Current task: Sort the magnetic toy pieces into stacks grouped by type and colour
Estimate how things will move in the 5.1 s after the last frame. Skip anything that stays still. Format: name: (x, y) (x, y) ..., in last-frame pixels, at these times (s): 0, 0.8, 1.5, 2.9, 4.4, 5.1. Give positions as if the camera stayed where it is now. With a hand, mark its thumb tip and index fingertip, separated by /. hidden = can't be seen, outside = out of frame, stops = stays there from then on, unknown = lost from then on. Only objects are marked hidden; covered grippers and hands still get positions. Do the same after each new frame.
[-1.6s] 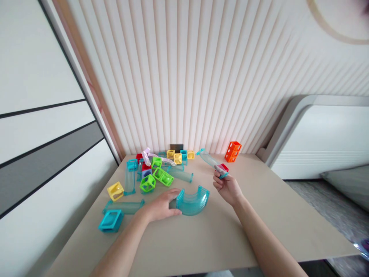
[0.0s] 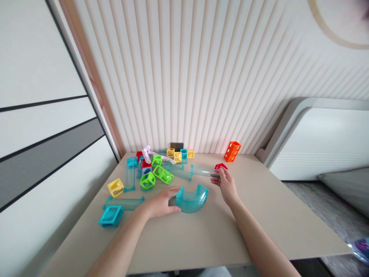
curved translucent teal track piece: hidden hidden hidden hidden (221, 194) (217, 208)
right hand: (219, 167)/(216, 169) (220, 168)/(217, 170) (207, 178)/(210, 173) (200, 204)/(193, 183) (222, 181)/(222, 175) (220, 196)/(221, 192)

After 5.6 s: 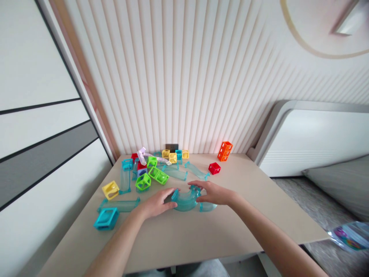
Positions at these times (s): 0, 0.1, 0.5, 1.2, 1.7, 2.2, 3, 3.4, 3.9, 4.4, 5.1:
stack of curved translucent teal track pieces: (186, 200) (186, 200) (186, 202) (186, 201) (186, 200) (187, 199) (189, 199) (190, 199) (193, 200) (192, 199) (193, 196)
curved translucent teal track piece: (208, 206) (208, 206) (208, 206) (208, 206) (208, 206) (208, 206) (208, 206) (208, 206) (219, 195) (217, 190) (217, 190)
left hand: (178, 204)/(181, 190) (178, 207)/(180, 189) (176, 212)/(179, 191) (178, 209)/(180, 194) (179, 207)/(180, 192) (179, 210)/(179, 190) (178, 205)/(180, 190) (182, 204)/(183, 190) (185, 206)/(187, 193) (184, 204)/(184, 190) (186, 202)/(185, 187)
right hand: (198, 202)/(187, 184) (197, 202)/(188, 186) (196, 208)/(188, 192) (206, 189)/(202, 177) (205, 189)/(200, 177) (199, 201)/(190, 187) (204, 210)/(195, 181) (200, 203)/(196, 196) (204, 203)/(197, 191) (203, 206)/(197, 188) (202, 202)/(197, 181)

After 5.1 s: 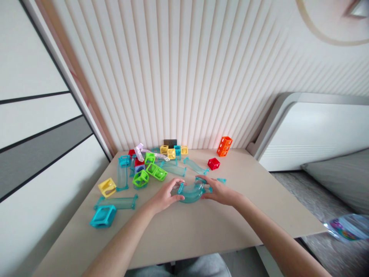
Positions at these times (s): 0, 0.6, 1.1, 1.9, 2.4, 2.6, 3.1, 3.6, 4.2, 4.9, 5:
left hand: (185, 199)/(184, 183) (185, 199)/(184, 184) (183, 206)/(185, 184) (179, 203)/(183, 181) (179, 204)/(183, 183) (180, 204)/(183, 183) (180, 204)/(183, 184) (180, 204)/(184, 187) (182, 204)/(184, 186) stops
right hand: (201, 198)/(196, 177) (202, 196)/(195, 179) (201, 194)/(194, 181) (200, 188)/(193, 181) (201, 196)/(195, 176) (200, 195)/(194, 182) (200, 183)/(198, 189) (193, 180)/(191, 182) (191, 179)/(189, 182) (199, 191)/(190, 175) (201, 192)/(191, 176)

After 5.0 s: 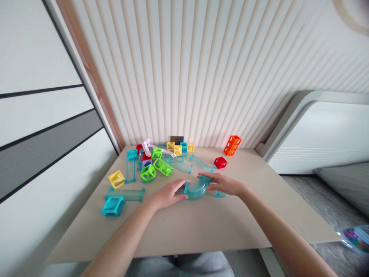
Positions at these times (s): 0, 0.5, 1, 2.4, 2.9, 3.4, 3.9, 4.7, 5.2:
stack of curved translucent teal track pieces: (197, 189) (196, 190) (196, 190) (197, 191) (197, 190) (196, 189) (196, 188) (196, 179) (195, 180)
left hand: (188, 197)/(192, 183) (188, 197)/(192, 181) (188, 198)/(191, 181) (188, 199)/(190, 183) (187, 197)/(188, 182) (187, 197)/(188, 182) (185, 195)/(187, 180) (182, 181)/(186, 172) (182, 182)/(186, 171)
right hand: (207, 189)/(198, 174) (206, 188)/(199, 175) (207, 187)/(200, 176) (208, 190)/(201, 179) (210, 195)/(200, 176) (206, 192)/(197, 179) (206, 193)/(201, 185) (212, 181)/(202, 179) (211, 182)/(203, 182)

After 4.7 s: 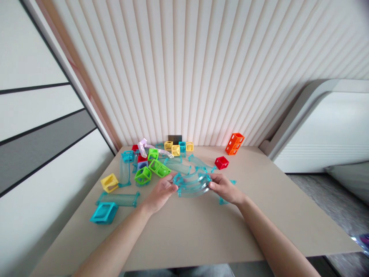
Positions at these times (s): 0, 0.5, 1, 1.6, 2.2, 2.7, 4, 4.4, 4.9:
stack of curved translucent teal track pieces: (193, 182) (192, 184) (194, 186) (208, 178) (256, 168) (252, 170) (250, 170) (251, 170) (253, 171)
left hand: (176, 186)/(182, 174) (177, 186)/(182, 173) (178, 191)/(184, 176) (197, 183)/(200, 170) (256, 173)/(250, 163) (251, 174)/(248, 165) (245, 178)/(245, 164) (249, 176)/(247, 166) (251, 176)/(249, 167)
right hand: (210, 185)/(200, 182) (209, 186)/(200, 185) (212, 186)/(200, 181) (226, 178)/(215, 174) (267, 168)/(258, 163) (262, 169)/(257, 162) (259, 175)/(257, 168) (262, 174)/(257, 171) (261, 172)/(257, 173)

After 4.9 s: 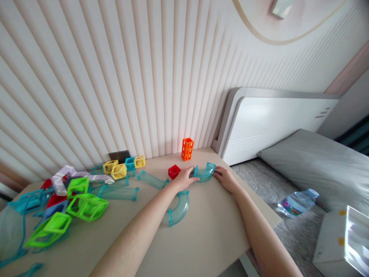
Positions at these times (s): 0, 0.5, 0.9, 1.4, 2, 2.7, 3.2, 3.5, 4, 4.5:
stack of curved translucent teal track pieces: (205, 173) (203, 173) (204, 173) (203, 173) (204, 173) (203, 169) (204, 166) (204, 164) (196, 167) (196, 167)
left hand: (202, 180)/(200, 171) (198, 182)/(198, 166) (199, 180)/(200, 168) (198, 182)/(198, 166) (171, 225)/(190, 212) (154, 243)/(171, 228) (154, 243)/(170, 227) stops
right hand: (212, 172)/(209, 174) (212, 173)/(208, 173) (212, 172)/(208, 172) (212, 172)/(208, 173) (205, 186)/(214, 179) (198, 176)/(206, 176) (199, 171)/(207, 173) (199, 170)/(207, 171) (188, 152)/(193, 140) (188, 142)/(194, 135)

